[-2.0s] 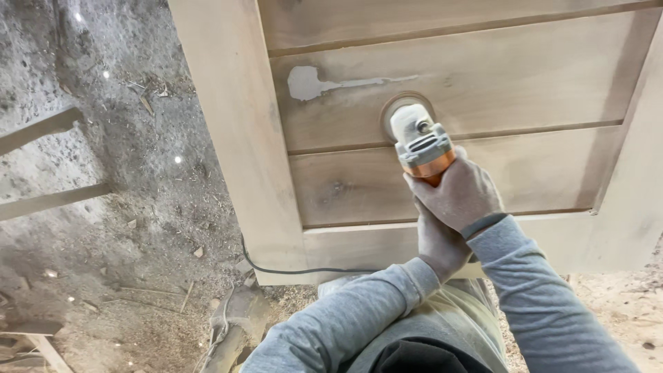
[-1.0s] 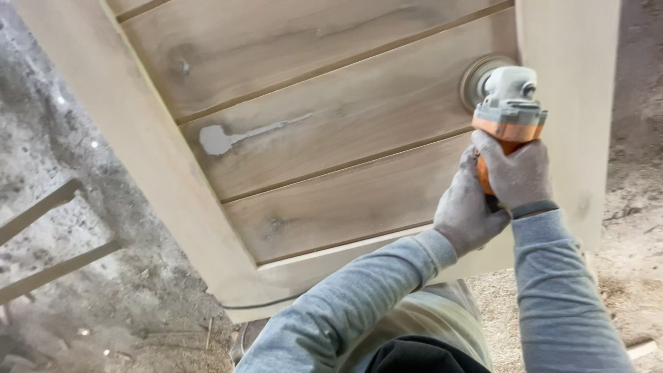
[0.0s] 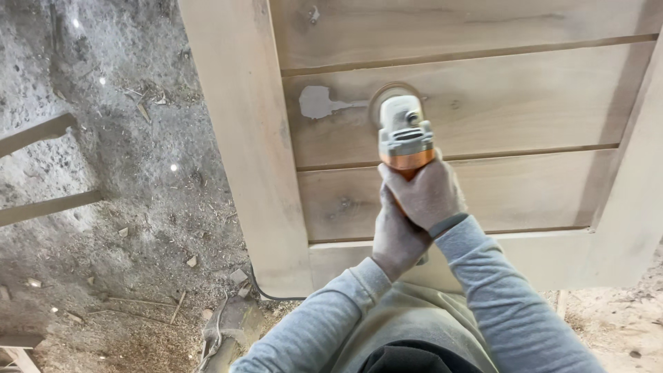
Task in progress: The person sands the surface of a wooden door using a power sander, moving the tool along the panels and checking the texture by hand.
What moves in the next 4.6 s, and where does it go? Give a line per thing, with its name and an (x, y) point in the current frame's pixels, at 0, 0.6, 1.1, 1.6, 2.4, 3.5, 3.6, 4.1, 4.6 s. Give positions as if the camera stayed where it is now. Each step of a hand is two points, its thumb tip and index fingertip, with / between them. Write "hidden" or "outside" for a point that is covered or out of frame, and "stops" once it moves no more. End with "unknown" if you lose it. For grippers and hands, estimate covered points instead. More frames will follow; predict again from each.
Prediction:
orange and grey power sander: (406, 150) (411, 145) (537, 142) (608, 112) (496, 106) (476, 128) (496, 129) (577, 127) (609, 132)
left hand: (447, 217)/(396, 174) (478, 205)/(450, 177) (591, 219)/(521, 170) (614, 199)/(564, 135) (512, 187)/(469, 133) (537, 203)/(483, 164) (557, 204)/(490, 161) (615, 212)/(544, 150) (617, 218)/(568, 152)
right hand: (384, 169)/(412, 161) (400, 167)/(428, 150) (514, 161)/(540, 152) (575, 125)/(580, 121) (468, 123)/(476, 123) (459, 148)/(491, 138) (476, 149)/(510, 142) (545, 143)/(563, 133) (573, 143)/(580, 137)

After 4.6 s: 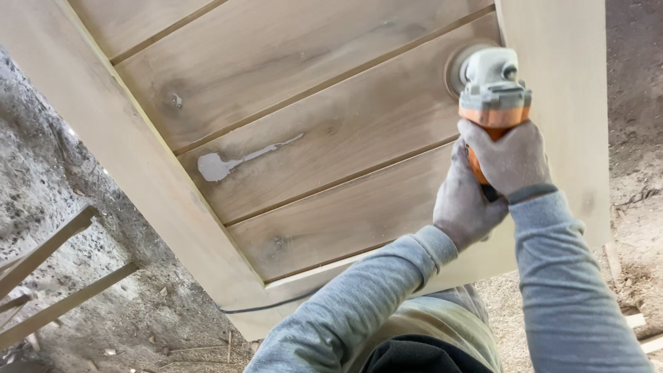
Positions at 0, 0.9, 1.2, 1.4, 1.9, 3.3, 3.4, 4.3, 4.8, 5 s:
orange and grey power sander: (495, 107) (362, 176) (470, 121) (460, 95) (310, 134) (272, 167) (282, 164) (299, 166) (247, 173) (269, 190)
left hand: (521, 193)/(467, 135) (438, 228)/(384, 197) (492, 206)/(447, 154) (476, 190)/(430, 126) (351, 204)/(307, 161) (324, 213)/(283, 188) (331, 213)/(291, 185) (338, 225)/(294, 189) (296, 222)/(257, 193) (319, 235)/(286, 214)
right hand: (466, 126)/(479, 115) (352, 200)/(377, 180) (441, 139)/(460, 127) (432, 114)/(443, 102) (290, 158)/(309, 146) (255, 193)/(275, 170) (262, 188)/(283, 166) (278, 189)/(300, 176) (232, 195)/(254, 174) (250, 213)/(277, 194)

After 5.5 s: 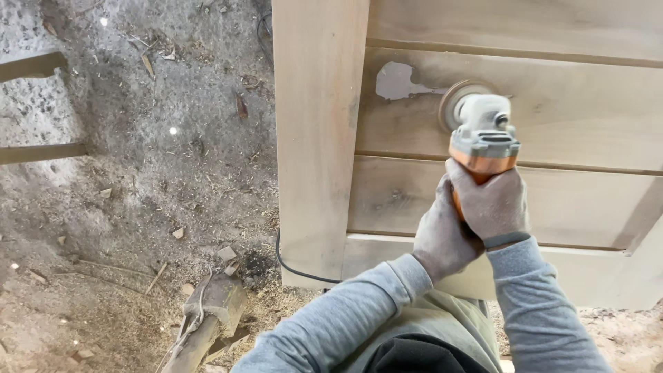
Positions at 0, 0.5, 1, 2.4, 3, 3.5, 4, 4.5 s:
orange and grey power sander: (484, 153) (462, 135) (542, 153) (415, 123) (445, 180) (561, 194) (661, 187) (566, 159)
left hand: (494, 230)/(451, 174) (506, 214)/(449, 170) (540, 235)/(500, 174) (444, 204)/(398, 155) (485, 248)/(440, 203) (595, 271)/(530, 211) (630, 268)/(602, 203) (556, 244)/(519, 179)
right hand: (452, 163)/(466, 160) (436, 154)/(461, 140) (509, 159)/(519, 151) (389, 142)/(419, 133) (424, 195)/(455, 187) (534, 207)/(558, 206) (630, 191)/(631, 185) (534, 170)/(539, 166)

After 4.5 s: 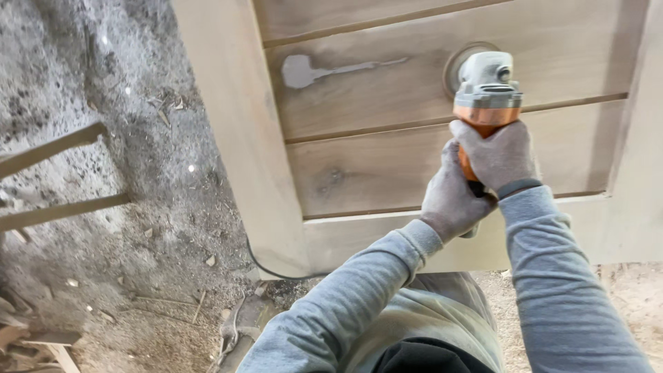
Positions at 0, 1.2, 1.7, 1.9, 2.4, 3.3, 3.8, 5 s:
orange and grey power sander: (487, 106) (546, 136) (578, 145) (545, 143) (435, 146) (304, 162) (439, 170) (471, 153)
left hand: (502, 194)/(454, 138) (566, 221)/(513, 164) (581, 230)/(537, 173) (559, 228)/(515, 172) (454, 225)/(418, 175) (353, 219)/(315, 189) (480, 236)/(435, 198) (493, 227)/(448, 180)
right hand: (456, 125)/(469, 120) (515, 149)/(528, 151) (545, 155)/(550, 153) (514, 158)/(522, 156) (409, 163)/(425, 162) (289, 184)/(320, 171) (418, 188)/(448, 181) (445, 168)/(463, 159)

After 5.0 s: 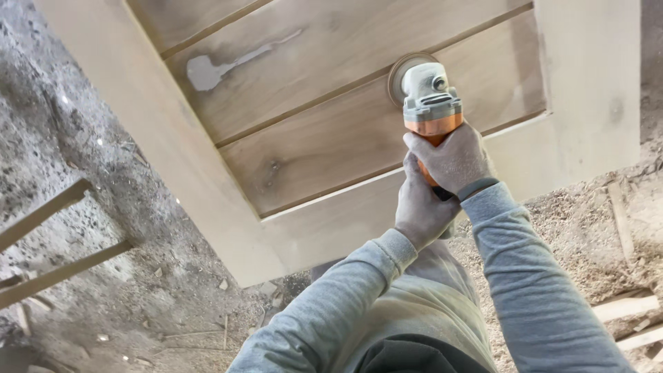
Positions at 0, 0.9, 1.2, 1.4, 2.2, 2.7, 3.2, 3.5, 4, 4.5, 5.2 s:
orange and grey power sander: (433, 115) (367, 140) (490, 103) (513, 80) (431, 143) (352, 179) (516, 87) (512, 112) (424, 143) (437, 128) (522, 120)
left hand: (474, 188)/(419, 149) (443, 199)/(418, 171) (542, 181)/(469, 135) (552, 169)/(487, 122) (467, 218)/(414, 171) (426, 232)/(386, 203) (556, 183)/(491, 136) (540, 203)/(483, 153) (464, 222)/(414, 179) (477, 216)/(431, 170) (539, 219)/(496, 157)
right hand: (410, 138)/(429, 123) (359, 168)/(388, 145) (464, 127)/(483, 116) (485, 104)/(500, 103) (407, 162)/(422, 156) (348, 205)/(371, 184) (486, 112)/(500, 111) (482, 131)/(491, 129) (403, 165)/(423, 156) (413, 151)/(439, 147) (491, 137)/(509, 145)

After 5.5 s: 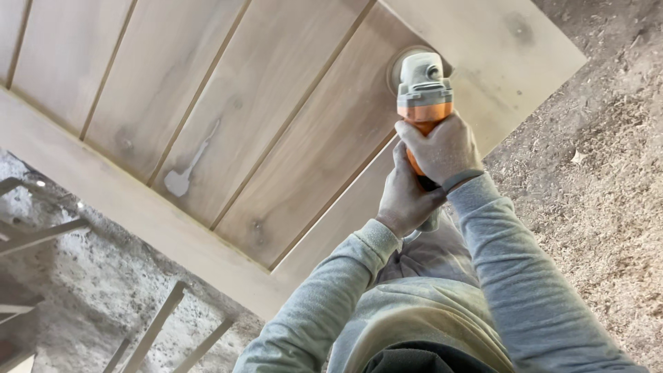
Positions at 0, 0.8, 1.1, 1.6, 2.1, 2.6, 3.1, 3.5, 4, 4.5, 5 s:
orange and grey power sander: (425, 103) (323, 184) (299, 209) (278, 240) (317, 189) (288, 237) (259, 216) (211, 225) (245, 254) (267, 254) (311, 219)
left hand: (457, 186)/(412, 142) (357, 245)/(326, 211) (339, 263)/(308, 235) (339, 264)/(328, 243) (357, 239)/(324, 216) (347, 252)/(338, 238) (302, 255)/(274, 235) (255, 261)/(233, 240) (281, 281)/(265, 267) (306, 268)/(288, 258) (359, 239)/(345, 222)
right hand: (403, 126)/(421, 123) (308, 205)/(325, 190) (287, 231)/(305, 214) (281, 264)/(294, 239) (307, 210)/(320, 198) (281, 264)/(294, 237) (255, 239)/(269, 223) (208, 247)/(223, 229) (239, 278)/(250, 255) (265, 276)/(277, 253) (304, 246)/(315, 219)

